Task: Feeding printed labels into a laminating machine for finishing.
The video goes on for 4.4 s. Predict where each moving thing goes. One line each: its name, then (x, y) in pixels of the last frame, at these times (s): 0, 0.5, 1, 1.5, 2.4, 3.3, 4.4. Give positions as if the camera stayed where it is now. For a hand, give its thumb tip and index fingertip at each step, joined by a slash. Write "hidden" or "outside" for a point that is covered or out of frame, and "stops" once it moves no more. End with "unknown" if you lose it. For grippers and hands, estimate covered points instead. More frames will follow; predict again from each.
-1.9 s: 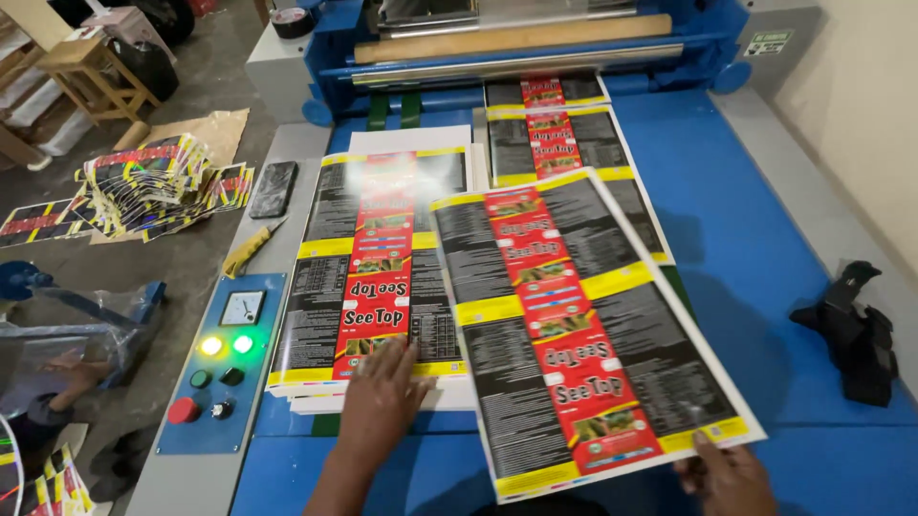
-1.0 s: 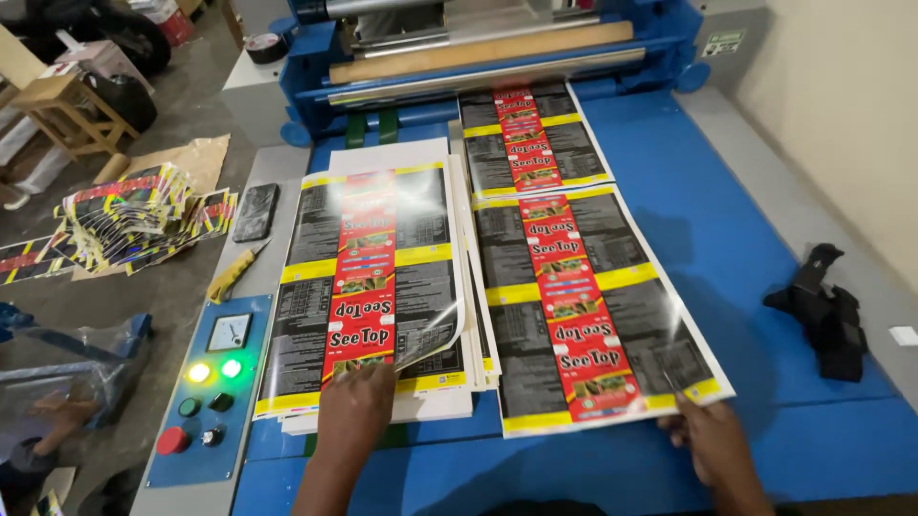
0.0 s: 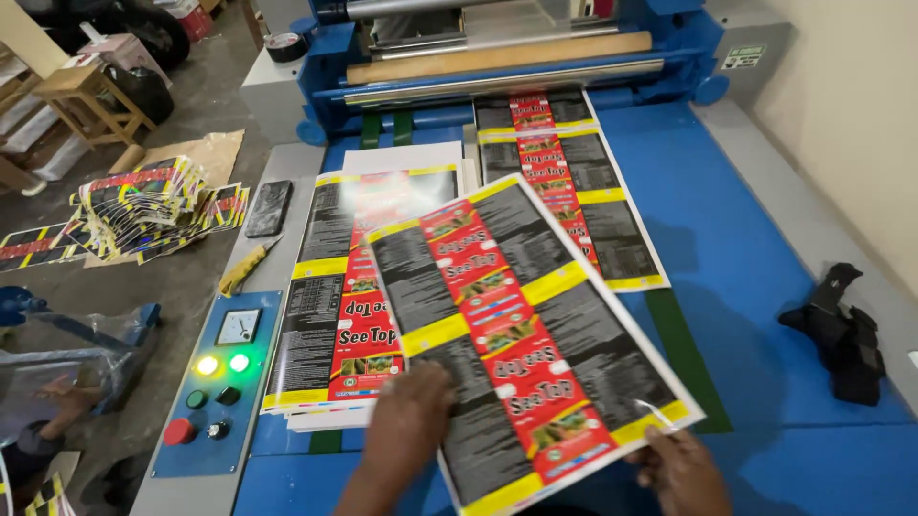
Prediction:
printed label sheet: (509, 333) (602, 342) (583, 313) (567, 258) (567, 258) (567, 258) hidden
printed label sheet: (359, 272) (359, 272) (378, 276) (399, 307) (591, 338) (576, 278) (530, 112)
printed label sheet: hidden hidden hidden (346, 187) (346, 187) (381, 289) (591, 340)
left hand: (452, 399)/(443, 378) (412, 409)/(399, 379) (392, 387)/(389, 390) (449, 433)/(450, 412) (417, 420)/(395, 382) (397, 398)/(397, 390) (428, 425)/(403, 377)
right hand: (651, 432)/(644, 428) (750, 484)/(744, 462) (699, 437)/(691, 433) (641, 431)/(634, 412) (725, 470)/(716, 461) (677, 386)/(670, 376) (733, 471)/(723, 463)

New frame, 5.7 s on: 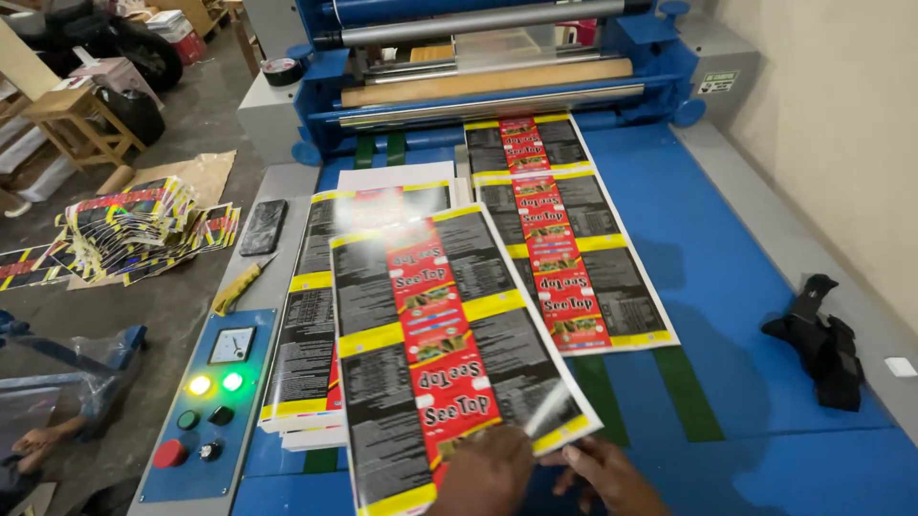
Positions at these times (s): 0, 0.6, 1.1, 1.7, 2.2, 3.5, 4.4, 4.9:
printed label sheet: (440, 338) (567, 340) (593, 346) (564, 258) (564, 258) (564, 258) (564, 258) hidden
printed label sheet: (323, 272) (323, 272) (368, 285) (368, 296) (377, 288) (569, 307) (531, 165) (531, 165)
printed label sheet: hidden hidden hidden hidden (446, 396) (376, 291) (470, 334) (590, 345)
left hand: (522, 465)/(519, 452) (428, 431)/(395, 376) (388, 403)/(386, 394) (381, 406)/(377, 400) (407, 393)/(403, 386) (396, 408)/(394, 401) (509, 455)/(503, 422) (425, 433)/(405, 389)
right hand: (573, 452)/(557, 442) (711, 465)/(705, 468) (739, 487)/(734, 470) (685, 400)/(681, 386) (593, 436)/(583, 413) (679, 409)/(670, 411) (606, 438)/(599, 438) (744, 485)/(737, 467)

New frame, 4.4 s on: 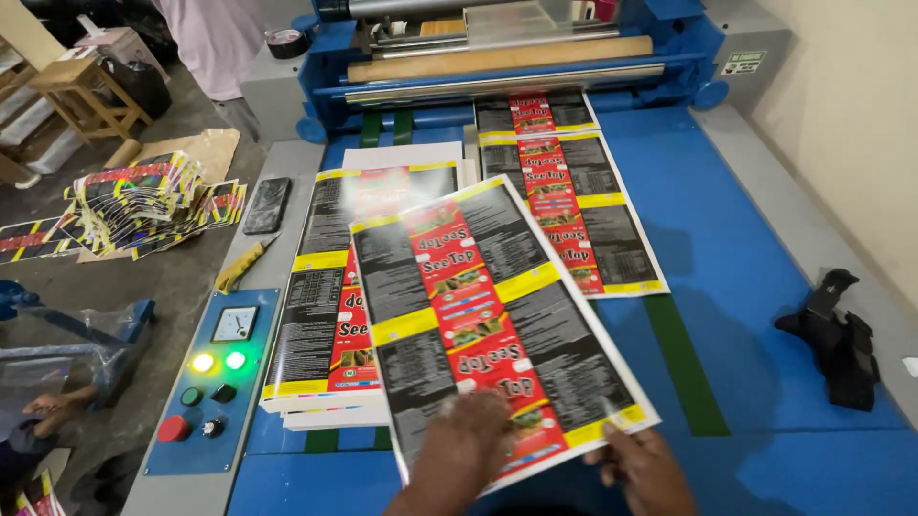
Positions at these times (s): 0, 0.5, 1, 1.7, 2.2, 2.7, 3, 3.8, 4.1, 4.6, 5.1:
printed label sheet: (475, 322) (597, 335) (590, 320) (555, 153) (555, 153) (555, 153) (555, 153) (555, 153) (555, 153) hidden hidden
printed label sheet: (337, 261) (337, 261) (391, 258) (440, 302) (525, 328) (606, 349) (593, 325) (558, 210) stops
printed label sheet: hidden hidden hidden (319, 259) (319, 259) (379, 264) (381, 264) (454, 315) (511, 325) (604, 344) (585, 306)
printed label sheet: hidden hidden hidden hidden hidden hidden hidden (348, 258) (348, 258) (348, 258) (387, 262)
left hand: (510, 442)/(505, 409) (427, 417)/(408, 372) (395, 380)/(397, 372) (506, 443)/(506, 435) (441, 400)/(429, 369) (406, 389)/(404, 382) (402, 380)/(402, 377) (538, 468)/(538, 443) (463, 408)/(460, 385) (418, 401)/(409, 371) (399, 385)/(399, 379)
right hand: (608, 428)/(601, 427) (745, 479)/(739, 460) (709, 443)/(700, 440) (582, 447)/(572, 417) (669, 446)/(663, 446) (750, 490)/(743, 470) (714, 458)/(706, 449) (572, 442)/(559, 430) (650, 437)/(643, 434) (751, 480)/(745, 467) (696, 417)/(686, 417)

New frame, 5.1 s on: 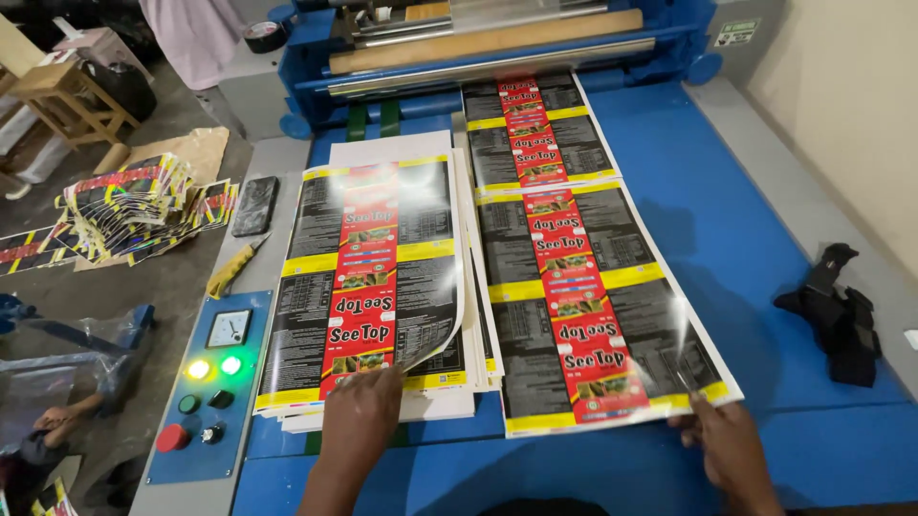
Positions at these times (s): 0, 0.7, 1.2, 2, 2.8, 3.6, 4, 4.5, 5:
printed label sheet: (577, 295) (525, 141) (525, 141) (525, 141) (525, 141) hidden hidden hidden hidden
printed label sheet: (364, 265) (433, 328) (559, 317) (581, 305) (519, 128) stops
printed label sheet: hidden (310, 260) (310, 260) (376, 280) (439, 326) (605, 332) (589, 314) (516, 97) (516, 97)
printed label sheet: hidden hidden hidden hidden (306, 256) (306, 256) (374, 273) (389, 303) (470, 331)
left hand: (393, 383)/(394, 377) (546, 460)/(537, 440) (427, 400)/(404, 357) (415, 388)/(411, 384) (546, 470)/(545, 439) (409, 384)/(407, 362) (402, 385)/(396, 384) (456, 426)/(453, 413) (510, 430)/(503, 416)
right hand: (695, 398)/(685, 398) (573, 432)/(563, 417) (711, 432)/(702, 430) (706, 420)/(696, 417) (580, 428)/(569, 424) (757, 456)/(751, 438) (718, 427)/(709, 425) (658, 392)/(650, 376) (626, 420)/(616, 421)

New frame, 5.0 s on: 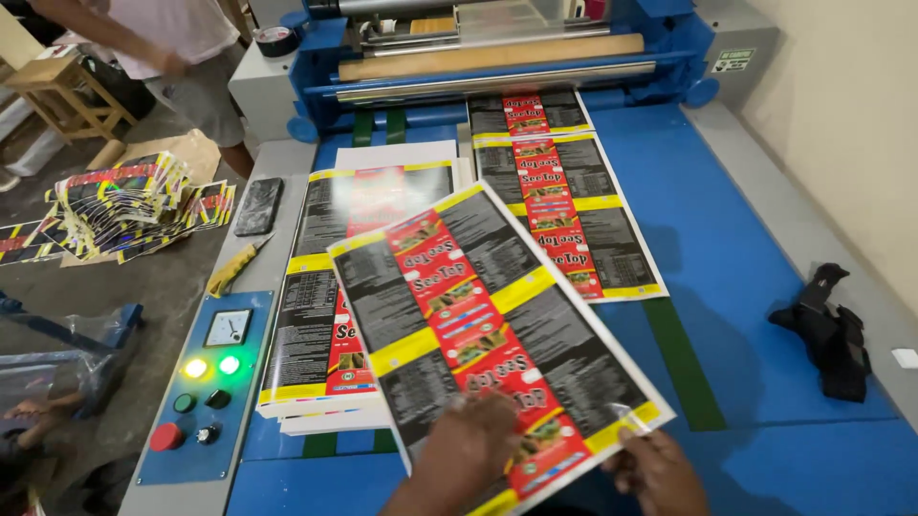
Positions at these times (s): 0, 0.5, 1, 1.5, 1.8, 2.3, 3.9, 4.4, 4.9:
printed label sheet: (479, 338) (599, 340) (595, 329) (568, 239) (568, 239) (568, 239) hidden hidden hidden
printed label sheet: (318, 268) (318, 268) (381, 276) (401, 302) (443, 328) (543, 339) (556, 125) stops
printed label sheet: hidden hidden hidden (348, 269) (348, 269) (348, 269) (493, 373) (570, 352) (612, 341)
left hand: (511, 441)/(504, 426) (420, 404)/(414, 362) (406, 390)/(399, 392) (443, 422)/(440, 408) (542, 460)/(534, 446) (433, 400)/(413, 366) (510, 470)/(515, 458) (435, 416)/(399, 367) (417, 389)/(406, 381)
right hand: (622, 434)/(613, 435) (747, 472)/(736, 459) (711, 459)/(703, 450) (657, 397)/(652, 384) (571, 447)/(554, 428) (682, 452)/(674, 451) unknown

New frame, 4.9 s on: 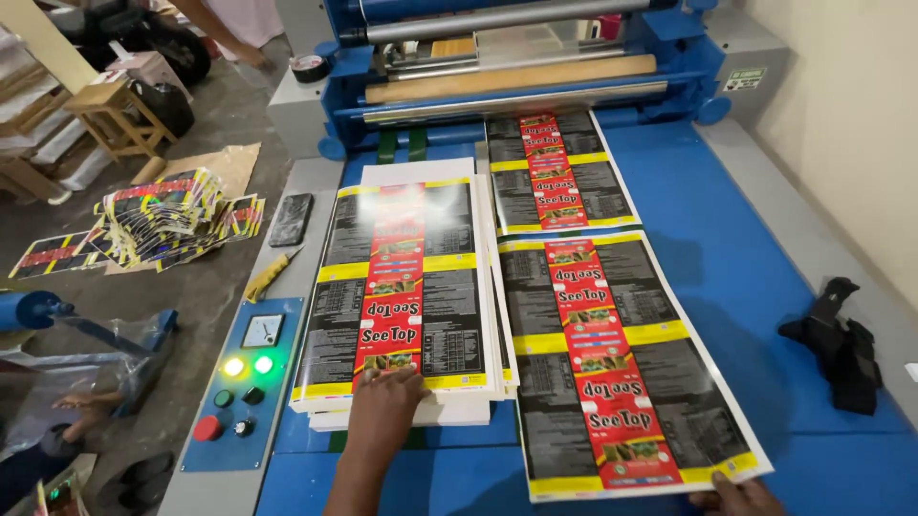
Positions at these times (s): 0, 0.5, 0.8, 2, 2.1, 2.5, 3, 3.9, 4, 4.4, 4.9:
printed label sheet: (600, 347) (587, 285) (546, 147) (546, 147) (546, 147) (546, 147) (546, 147) hidden hidden hidden hidden
printed label sheet: (393, 274) (393, 274) (393, 290) (599, 364) (594, 347) (581, 283) (556, 155) stops
printed label sheet: hidden hidden (390, 278) (390, 278) (390, 278) (395, 276) (461, 326) (611, 378) (602, 366) (583, 293) (569, 244)
printed label sheet: hidden hidden hidden hidden hidden (462, 373) (462, 373) (395, 279) (394, 281) (397, 287) (459, 335)
left hand: (425, 392)/(415, 385) (432, 412)/(421, 369) (395, 393)/(400, 382) (428, 407)/(422, 377) (439, 405)/(424, 374) (417, 384)/(421, 373) (530, 460)/(535, 438) (406, 388)/(410, 377) (408, 382)/(406, 384) (407, 392)/(406, 386) (536, 468)/(540, 445)
right hand: (712, 490)/(705, 483) (684, 402)/(680, 391) (640, 435)/(641, 416) (716, 494)/(716, 473) (702, 470)/(701, 470) (677, 383)/(668, 385) (575, 437)/(566, 432) (739, 498)/(736, 481) (743, 494)/(741, 479) (693, 389)/(688, 388) (580, 452)/(566, 447)

